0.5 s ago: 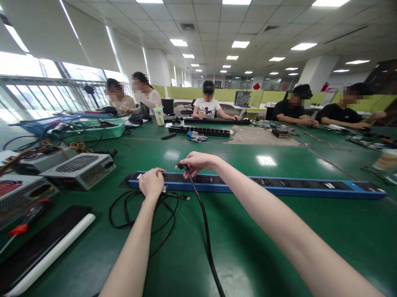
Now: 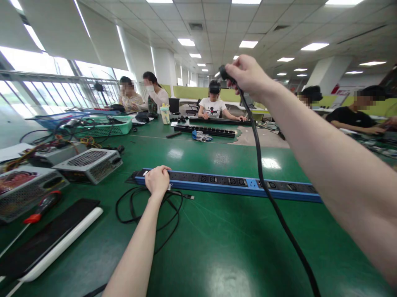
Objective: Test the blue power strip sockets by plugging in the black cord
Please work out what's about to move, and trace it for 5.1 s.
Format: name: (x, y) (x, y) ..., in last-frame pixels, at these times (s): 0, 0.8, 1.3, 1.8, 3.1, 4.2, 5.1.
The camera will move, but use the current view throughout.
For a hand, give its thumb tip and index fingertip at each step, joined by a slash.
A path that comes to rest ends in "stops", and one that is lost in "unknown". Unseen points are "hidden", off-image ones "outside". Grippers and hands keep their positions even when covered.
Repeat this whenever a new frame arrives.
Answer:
black power cord with plug: (262, 180) (245, 226) (231, 227) (230, 225) (228, 224) (228, 226) (228, 221)
right hand: (244, 57)/(232, 87) (188, 166)/(183, 167) (182, 173)/(180, 174) (184, 175)/(183, 175) stops

